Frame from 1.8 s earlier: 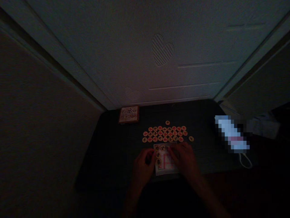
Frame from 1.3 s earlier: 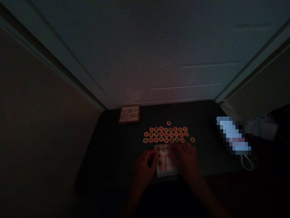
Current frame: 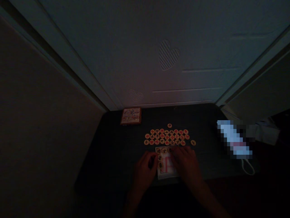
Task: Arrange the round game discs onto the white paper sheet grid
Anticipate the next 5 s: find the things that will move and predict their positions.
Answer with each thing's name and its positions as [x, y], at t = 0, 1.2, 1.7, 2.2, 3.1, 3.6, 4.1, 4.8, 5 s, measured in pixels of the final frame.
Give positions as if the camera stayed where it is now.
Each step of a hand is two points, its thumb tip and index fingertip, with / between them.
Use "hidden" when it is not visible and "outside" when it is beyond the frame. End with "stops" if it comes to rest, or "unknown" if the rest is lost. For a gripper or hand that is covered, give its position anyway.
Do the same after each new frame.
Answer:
left hand: [156, 157]/[158, 157] [156, 157]/[157, 155] [156, 157]/[157, 155] [156, 157]/[157, 156] [170, 155]/[170, 149] [170, 154]/[171, 150] [151, 155]/[151, 152] [154, 157]/[155, 155] [154, 157]/[155, 155]
right hand: [173, 154]/[171, 151] [172, 155]/[171, 152] [168, 154]/[168, 152] [169, 154]/[169, 152] [182, 152]/[179, 151] [182, 152]/[179, 151] [181, 152]/[179, 151] [181, 146]/[175, 144] [181, 146]/[176, 144]

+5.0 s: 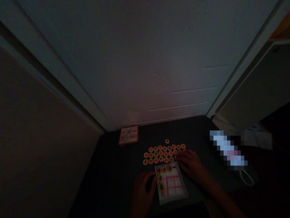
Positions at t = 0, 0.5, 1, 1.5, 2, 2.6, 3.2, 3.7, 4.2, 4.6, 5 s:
round wooden game disc with dark character: [176, 157] [178, 158] [178, 158] [178, 157] [178, 157] [178, 157] [178, 157] [178, 157] [180, 161] [183, 165] [185, 166]
right hand: [180, 162]/[175, 160] [181, 163]/[178, 161] [181, 162]/[179, 160] [181, 162]/[178, 158] [188, 163]/[185, 160] [184, 165]/[179, 160] [191, 161]/[189, 157] [186, 163]/[182, 159] [185, 169]/[180, 164] [187, 173]/[183, 168] [188, 172]/[185, 167]

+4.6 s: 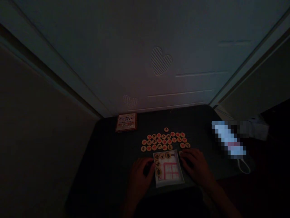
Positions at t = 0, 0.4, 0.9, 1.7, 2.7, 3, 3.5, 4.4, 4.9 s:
round wooden game disc with dark character: [181, 153] [183, 154] [174, 167] [172, 172] [174, 156] stops
left hand: [153, 164]/[153, 161] [153, 164]/[154, 162] [160, 169]/[162, 167] [169, 173]/[169, 170] [154, 166]/[156, 163] stops
right hand: [184, 160]/[180, 155] [185, 159]/[183, 155] [177, 173]/[174, 166] [175, 179]/[170, 170] [178, 162]/[174, 158] [177, 161]/[173, 158] [177, 160]/[173, 158] [177, 159]/[175, 156] [179, 160]/[175, 156]

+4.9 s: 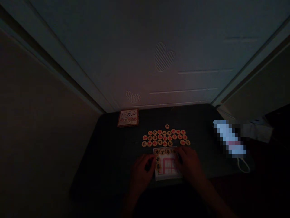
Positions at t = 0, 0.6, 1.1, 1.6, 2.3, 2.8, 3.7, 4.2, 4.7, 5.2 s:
round wooden game disc with dark character: [188, 142] [188, 142] [188, 142] [188, 142] [188, 142] [188, 142] [188, 142] [188, 142] [189, 144] [176, 161]
left hand: [154, 160]/[156, 158] [154, 160]/[156, 158] [154, 160]/[155, 158] [154, 160]/[155, 158] [154, 160]/[155, 158] [154, 160]/[155, 158] [154, 160]/[156, 158] [155, 160]/[156, 158] [154, 159]/[155, 157] [161, 165]/[162, 163]
right hand: [178, 156]/[174, 152] [176, 155]/[173, 151] [175, 154]/[173, 149] [174, 155]/[174, 150] [175, 154]/[172, 149] [176, 154]/[173, 149] [176, 155]/[173, 149] [190, 147]/[189, 142] [189, 148]/[189, 144] [178, 167]/[176, 162]

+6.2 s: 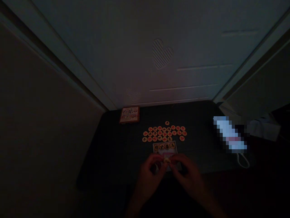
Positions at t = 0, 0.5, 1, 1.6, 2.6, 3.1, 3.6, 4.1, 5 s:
round wooden game disc with dark character: [167, 160] [166, 157] [167, 157] [160, 165] [159, 169] [158, 170] [158, 170] [158, 168] hidden
left hand: [166, 163]/[164, 161] [164, 159]/[164, 159] [154, 162]/[156, 157] [158, 172]/[158, 166] [158, 173]/[158, 168] [158, 175]/[160, 170] [157, 174]/[159, 172] [157, 172]/[159, 168] [160, 161]/[154, 154]
right hand: [172, 166]/[169, 161] [170, 163]/[168, 159] [171, 159]/[168, 157] [164, 166]/[161, 165] [161, 167]/[158, 165] [163, 166]/[159, 166] [163, 168]/[159, 167] [162, 167]/[158, 166] [180, 153]/[179, 151]

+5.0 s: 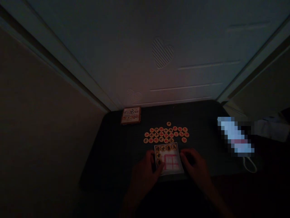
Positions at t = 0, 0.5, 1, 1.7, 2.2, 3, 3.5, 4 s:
left hand: [161, 163]/[155, 156] [161, 158]/[155, 152] [157, 155]/[154, 151] [144, 145]/[143, 144] [143, 145]/[142, 142] [144, 146]/[144, 143] [145, 146]/[145, 141] [146, 145]/[145, 140]
right hand: [182, 155]/[181, 153] [181, 156]/[179, 155] [181, 156]/[179, 156] [189, 148]/[188, 147] [190, 144]/[189, 144] stops

